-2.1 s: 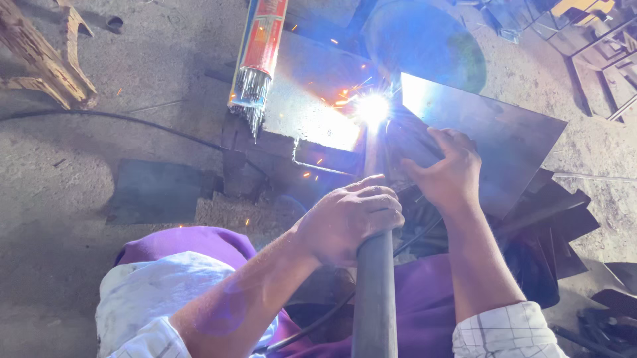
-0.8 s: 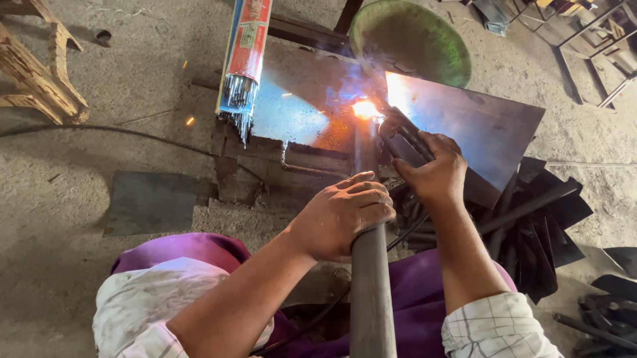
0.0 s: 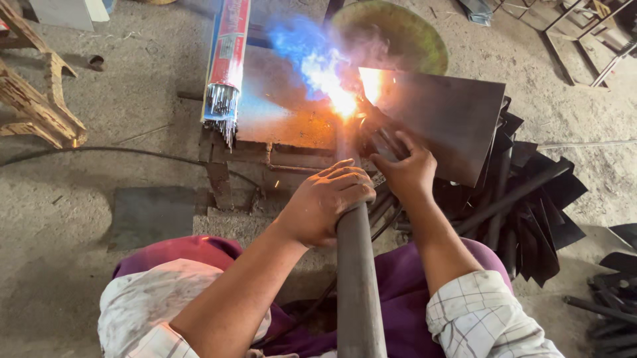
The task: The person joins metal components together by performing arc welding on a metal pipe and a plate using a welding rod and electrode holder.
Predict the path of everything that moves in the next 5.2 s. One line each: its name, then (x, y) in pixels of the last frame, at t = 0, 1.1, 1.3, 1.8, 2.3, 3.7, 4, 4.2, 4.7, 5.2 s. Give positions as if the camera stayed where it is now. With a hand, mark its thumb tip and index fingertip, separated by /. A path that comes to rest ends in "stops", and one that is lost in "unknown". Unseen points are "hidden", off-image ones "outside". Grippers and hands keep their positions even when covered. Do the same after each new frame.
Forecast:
black electrode holder: (383, 136) (385, 139) (384, 139) (383, 138) (436, 109) (528, 348) outside outside (562, 351) (527, 293)
metal pipe with plate blade: (349, 161) (353, 164) (353, 164) (351, 163) (354, 160) outside outside outside stops
short welding rod stub: hidden hidden hidden hidden (386, 116) (558, 329) (576, 354) (570, 349) (620, 346) hidden
left hand: (357, 232)/(370, 196) (362, 231)/(372, 196) (359, 237)/(372, 195) (364, 235)/(370, 201) (364, 226)/(372, 193) outside outside (592, 323)/outside (430, 220)/(428, 205) (407, 184)/(403, 173)
right hand: (372, 157)/(399, 133) (373, 158)/(401, 134) (375, 158)/(393, 139) (373, 159)/(392, 140) (410, 136)/(460, 109) (524, 350)/(511, 347) outside outside (537, 353)/(551, 341) (513, 291)/(540, 291)

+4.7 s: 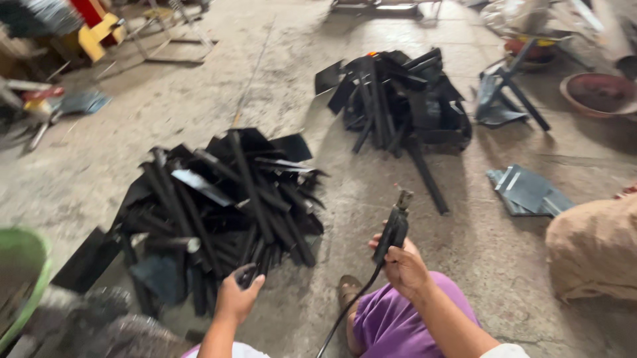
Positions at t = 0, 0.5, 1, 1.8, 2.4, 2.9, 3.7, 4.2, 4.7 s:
black electrode holder: (393, 229) (342, 238) (309, 256) (247, 298) outside outside outside (222, 328) (297, 266)
long welding rod: hidden hidden hidden hidden outside outside outside outside (235, 234)
left hand: (263, 277)/(252, 267) (205, 312)/(196, 305) outside outside outside unknown
right hand: (389, 253)/(386, 230) (337, 248)/(342, 226) (295, 254)/(299, 256) (254, 326)/(253, 297) outside outside outside (227, 350)/(217, 334) (299, 275)/(291, 267)

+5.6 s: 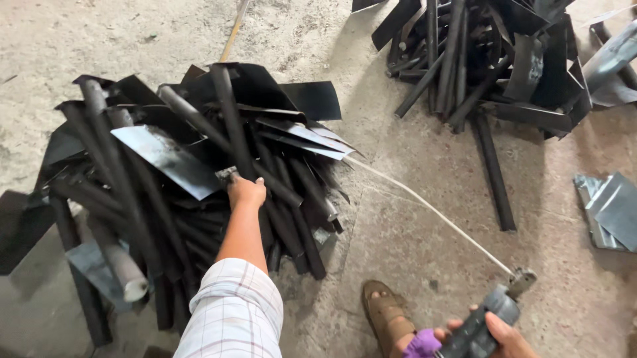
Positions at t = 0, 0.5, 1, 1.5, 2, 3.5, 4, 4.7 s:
black electrode holder: (488, 318) (492, 320) (495, 322) (461, 317) (385, 332) outside outside outside
metal pipe with plate blade: (234, 127) (215, 118) (254, 95) (183, 118) outside hidden hidden hidden
long welding rod: (430, 207) (434, 216) (437, 223) (437, 216) (369, 258) hidden hidden hidden
left hand: (261, 178)/(233, 172) (248, 175)/(224, 168) (259, 133)/(240, 123) (190, 194)/(216, 165) outside outside outside outside

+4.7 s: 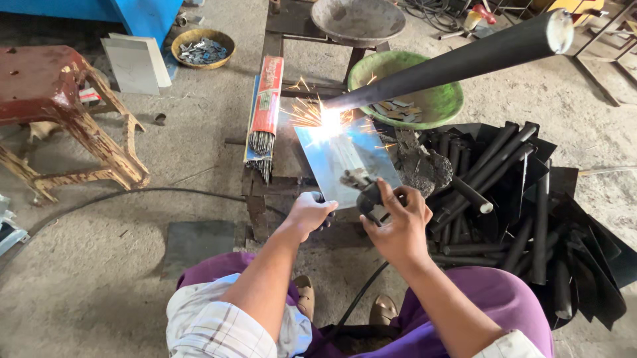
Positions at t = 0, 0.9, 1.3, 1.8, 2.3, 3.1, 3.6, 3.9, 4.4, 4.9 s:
black electrode holder: (370, 195) (368, 199) (368, 200) (367, 201) stops
metal pipe with plate blade: (388, 87) (401, 89) (391, 88) (388, 88) stops
long welding rod: (340, 151) (341, 157) (341, 160) stops
left hand: (335, 203)/(333, 209) (345, 215)/(335, 218) (345, 217)/(333, 223) (340, 230)/(328, 224) stops
right hand: (365, 221)/(380, 181) (371, 222)/(377, 188) (371, 222)/(375, 186) (369, 224)/(371, 187) (367, 223)/(364, 189) stops

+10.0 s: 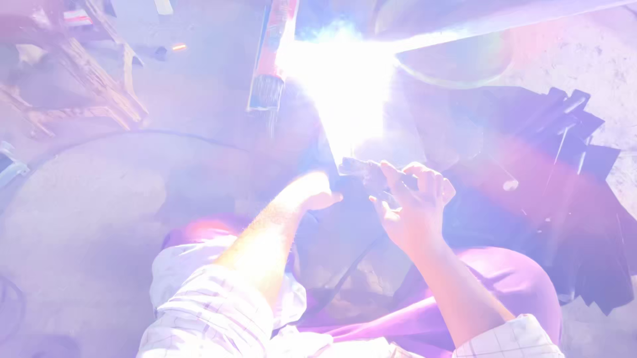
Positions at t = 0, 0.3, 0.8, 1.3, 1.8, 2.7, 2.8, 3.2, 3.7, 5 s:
black electrode holder: (377, 176) (377, 177) (376, 177) (378, 174) (379, 174) (376, 176) (376, 175) (376, 175) (397, 172) (459, 147)
metal pipe with plate blade: (403, 36) (404, 38) (401, 37) (401, 38) (400, 39) (403, 38) (403, 38) (403, 39) (398, 41) (369, 45)
long welding rod: (350, 127) (351, 128) (347, 122) (351, 120) (350, 121) (348, 122) (349, 123) (351, 125) (364, 119) (447, 102)
left hand: (340, 200)/(328, 192) (338, 200)/(326, 191) (336, 198)/(324, 187) (336, 198)/(325, 190) (336, 198)/(323, 185) (334, 198)/(323, 186) (335, 198)/(323, 186) (335, 198)/(324, 191) (342, 201)/(320, 185) (324, 161)/(312, 173)
right hand: (375, 202)/(381, 167) (375, 202)/(382, 166) (372, 203)/(381, 164) (376, 201)/(383, 164) (373, 200)/(385, 163) (370, 201)/(383, 164) (370, 202)/(382, 165) (373, 202)/(382, 166) (382, 193)/(412, 153) (434, 156)/(447, 143)

